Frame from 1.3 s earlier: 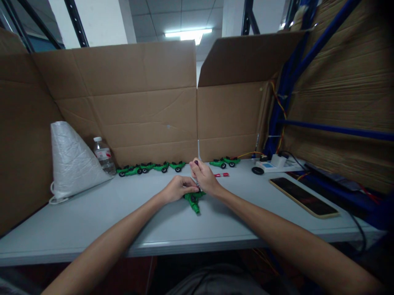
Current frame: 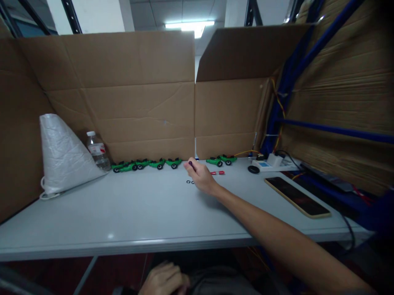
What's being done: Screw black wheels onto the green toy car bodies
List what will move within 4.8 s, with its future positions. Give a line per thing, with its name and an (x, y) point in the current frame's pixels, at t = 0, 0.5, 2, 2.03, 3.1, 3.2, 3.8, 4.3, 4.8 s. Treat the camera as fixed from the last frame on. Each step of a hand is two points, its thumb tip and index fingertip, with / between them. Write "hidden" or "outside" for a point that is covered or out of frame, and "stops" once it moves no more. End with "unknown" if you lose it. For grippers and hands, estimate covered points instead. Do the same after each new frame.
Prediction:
left hand: (181, 285)/(187, 292) (176, 262)/(180, 271) (191, 195)/(192, 191) (191, 195)/(192, 191) (191, 194)/(191, 189) (191, 194)/(191, 189) (190, 195)/(190, 195) (189, 190)/(187, 189) (188, 200)/(191, 196)

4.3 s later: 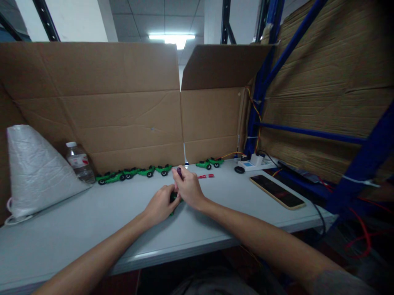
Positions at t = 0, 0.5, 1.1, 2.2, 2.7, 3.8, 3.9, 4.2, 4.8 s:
purple-handled screwdriver: (180, 174) (178, 173) (178, 177) (176, 179) (174, 179) (175, 177) (173, 177) stops
left hand: (181, 196)/(179, 195) (181, 205)/(183, 202) (184, 204)/(184, 200) (179, 201)/(180, 198) stops
right hand: (173, 170)/(177, 180) (171, 172)/(175, 181) (175, 169)/(180, 178) (169, 182)/(179, 181) (172, 178)/(172, 178) (168, 175)/(170, 176) stops

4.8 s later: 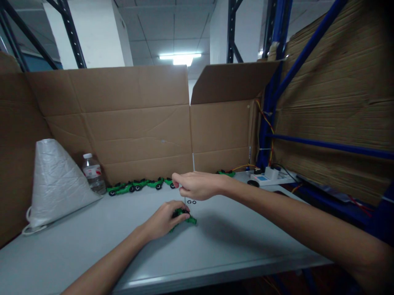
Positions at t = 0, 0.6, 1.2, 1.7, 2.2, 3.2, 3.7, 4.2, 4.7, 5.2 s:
right hand: (179, 191)/(179, 189) (177, 191)/(180, 190) (176, 190)/(181, 191) (179, 189)/(182, 190) (180, 189)/(183, 191) (180, 185)/(178, 182) (185, 178)/(181, 184) (183, 182)/(182, 186) (181, 186)/(184, 186) (185, 180)/(181, 187)

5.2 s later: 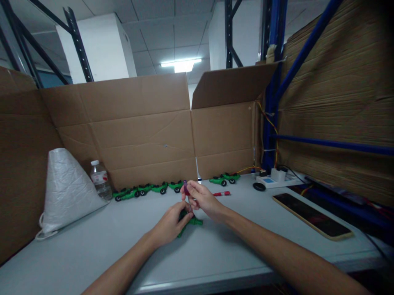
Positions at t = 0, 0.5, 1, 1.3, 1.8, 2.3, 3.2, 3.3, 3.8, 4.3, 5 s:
right hand: (187, 184)/(184, 191) (185, 189)/(187, 189) (182, 195)/(186, 191) (184, 191)/(180, 196) (183, 193)/(183, 195) (183, 192)/(182, 196) (182, 194)/(188, 193) (183, 194)/(187, 194) (182, 194)/(187, 192) (185, 191)/(185, 192) (186, 189)/(182, 193)

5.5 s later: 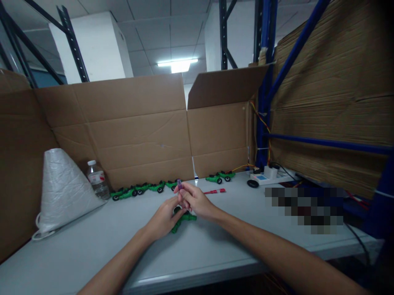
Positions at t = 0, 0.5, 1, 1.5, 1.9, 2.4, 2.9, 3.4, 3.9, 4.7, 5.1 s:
purple-handled screwdriver: (180, 188) (180, 190) (180, 189) (181, 188) (182, 190) (183, 187) (183, 186) (190, 182) (184, 189) (194, 194) (197, 197)
left hand: (187, 210)/(186, 210) (186, 211)/(188, 210) (187, 209)/(186, 211) (189, 210)/(188, 211) (188, 209)/(187, 212) (187, 209)/(187, 210) (188, 210)/(187, 210) (184, 205)/(182, 206) (180, 197)/(177, 197) (184, 205)/(184, 208) (184, 207)/(184, 210)
right hand: (179, 190)/(177, 193) (178, 191)/(177, 196) (178, 193)/(181, 194) (179, 191)/(182, 191) (179, 192)/(183, 190) (179, 192)/(182, 190) (179, 191)/(177, 191) (188, 181)/(186, 181) (182, 197)/(183, 194) (195, 199)/(197, 202) (197, 202)/(200, 207)

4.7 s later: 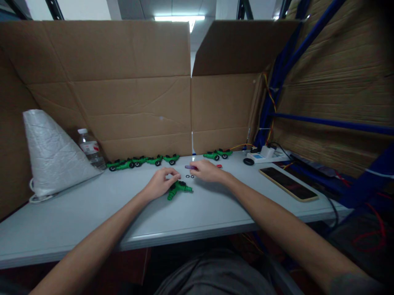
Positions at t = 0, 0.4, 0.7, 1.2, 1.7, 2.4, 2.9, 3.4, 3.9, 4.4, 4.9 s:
green toy car body: (179, 188) (179, 188) (179, 188) (179, 188) (176, 194) (179, 198) (183, 191) (184, 189) (182, 187) stops
purple-handled screwdriver: (191, 167) (194, 171) (193, 169) (194, 169) (196, 168) (196, 168) (189, 156) (189, 159) stops
left hand: (181, 176)/(181, 179) (182, 178)/(181, 181) (181, 176)/(179, 182) (182, 176)/(177, 183) (181, 175)/(180, 173) (185, 201)/(189, 194) (191, 193)/(188, 189) (186, 189)/(187, 186) (185, 185)/(185, 183) stops
right hand: (192, 171)/(193, 175) (193, 175)/(196, 179) (192, 173)/(194, 177) (191, 172)/(195, 176) (195, 168)/(197, 166) (195, 170)/(196, 167) (190, 156)/(188, 157) (184, 158)/(188, 165) (185, 162)/(187, 162) (185, 162)/(187, 162) (183, 161)/(184, 161)

